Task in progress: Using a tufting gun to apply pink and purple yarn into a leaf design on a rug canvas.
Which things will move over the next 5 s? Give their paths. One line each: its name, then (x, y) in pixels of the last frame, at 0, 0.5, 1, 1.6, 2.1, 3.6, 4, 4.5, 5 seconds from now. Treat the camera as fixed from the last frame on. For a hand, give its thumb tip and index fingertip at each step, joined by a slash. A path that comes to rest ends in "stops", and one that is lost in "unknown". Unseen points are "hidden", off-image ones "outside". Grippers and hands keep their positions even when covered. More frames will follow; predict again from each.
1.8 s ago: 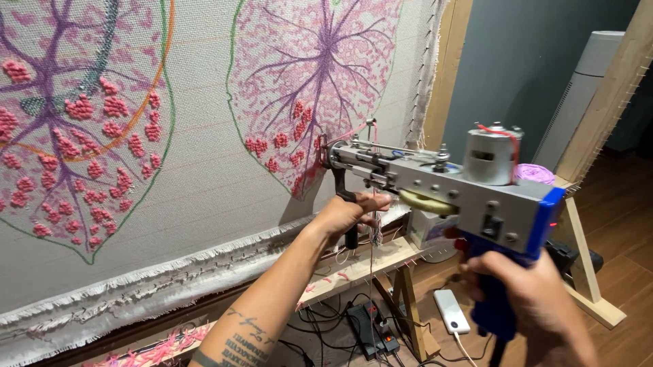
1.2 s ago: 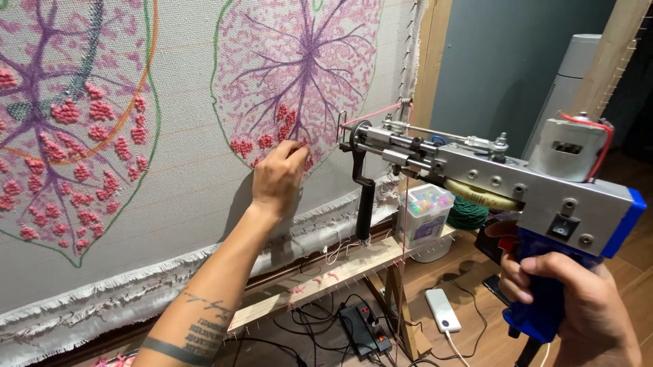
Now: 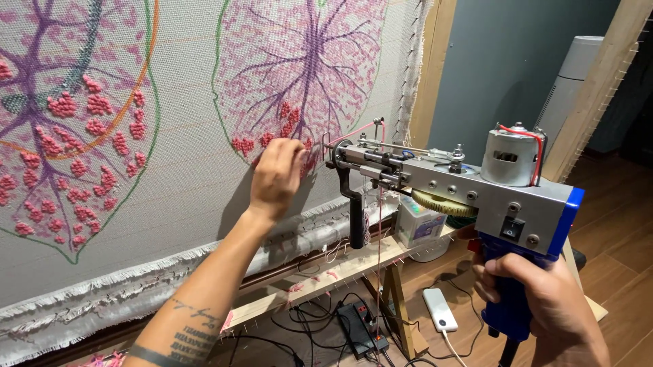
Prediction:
blue and silver tufting gun: (484, 196) (473, 200) (472, 201) (464, 198) (413, 196) (538, 209) (511, 204) (495, 203) (432, 198)
left hand: (300, 151)/(299, 147) (309, 163)/(300, 151) (290, 162)/(290, 164) (339, 198)/(334, 204) (325, 195)/(326, 205) (400, 210)/(401, 214) (393, 216)/(396, 223) (389, 215)/(389, 223) (357, 186)/(359, 190)
right hand: (495, 262)/(483, 247) (485, 264)/(473, 252) (486, 264)/(477, 252) (474, 261)/(467, 253) (413, 250)/(414, 250) (549, 291)/(521, 259) (520, 279)/(507, 263) (504, 277)/(486, 253) (435, 261)/(432, 253)

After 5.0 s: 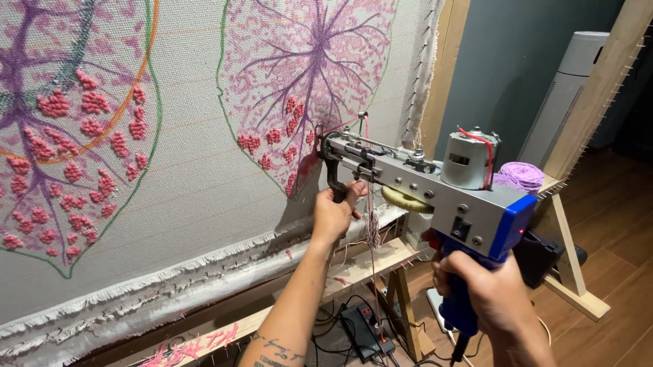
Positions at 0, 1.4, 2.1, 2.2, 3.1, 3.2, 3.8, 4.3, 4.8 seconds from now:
blue and silver tufting gun: (441, 196) (531, 197) (499, 195) (493, 195) (427, 189) (431, 188) (430, 189) (435, 177) (517, 187)
left hand: (362, 184)/(364, 188) (406, 195)/(415, 194) (397, 211)/(402, 215) (394, 212)/(398, 215) (360, 183)/(360, 181) (358, 182)/(357, 181) (363, 178)/(362, 175) (357, 169)/(360, 167) (401, 188)/(416, 180)
right hand: (446, 259)/(442, 251) (540, 272)/(519, 252) (514, 266)/(497, 246) (508, 265)/(491, 244) (426, 250)/(415, 236) (426, 248)/(411, 233) (442, 243)/(440, 229) (445, 235)/(442, 217) (530, 255)/(507, 231)

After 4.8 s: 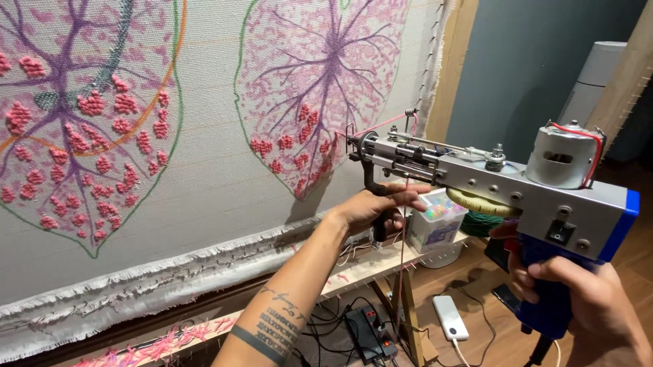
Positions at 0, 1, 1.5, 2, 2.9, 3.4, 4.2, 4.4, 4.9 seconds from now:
blue and silver tufting gun: (525, 198) (548, 204) (536, 202) (521, 202) (441, 195) (449, 196) (447, 193) (449, 191) (440, 198)
left hand: (410, 194)/(425, 187) (414, 218)/(423, 222) (416, 204)/(428, 206) (415, 195)/(424, 206) (373, 181)/(374, 189) (370, 183)/(370, 188) (372, 178)/(368, 190) (374, 177)/(370, 186) (375, 172)/(378, 177)
right hand: (536, 266)/(514, 242) (551, 273)/(521, 245) (550, 273)/(519, 248) (537, 272)/(511, 248) (440, 258)/(428, 241) (441, 257)/(418, 241) (439, 255)/(432, 246) (441, 255)/(425, 240) (460, 247)/(462, 219)

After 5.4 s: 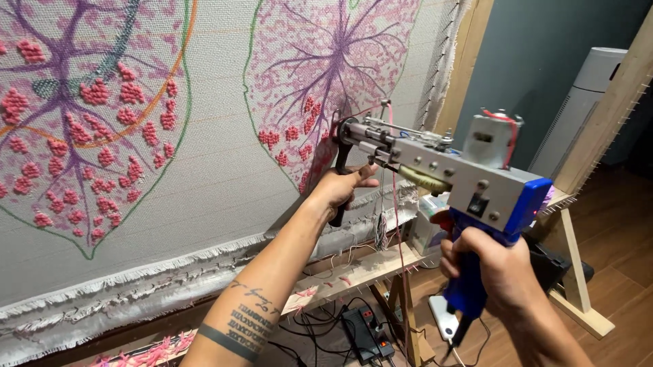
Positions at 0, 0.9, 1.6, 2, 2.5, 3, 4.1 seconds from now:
blue and silver tufting gun: (457, 179) (440, 190) (452, 180) (531, 199) (552, 201) (564, 193) (530, 217)
left hand: (374, 167)/(374, 175) (374, 164)/(376, 171) (374, 163)/(378, 166) (401, 198)/(421, 195) (384, 170)/(397, 181) (353, 159)/(359, 165) (392, 217)/(406, 205)
right hand: (454, 241)/(444, 226) (449, 241)/(447, 226) (466, 241)/(464, 220) (545, 274)/(519, 238) (560, 278)/(527, 240) (564, 272)/(526, 245) (529, 270)/(498, 254)

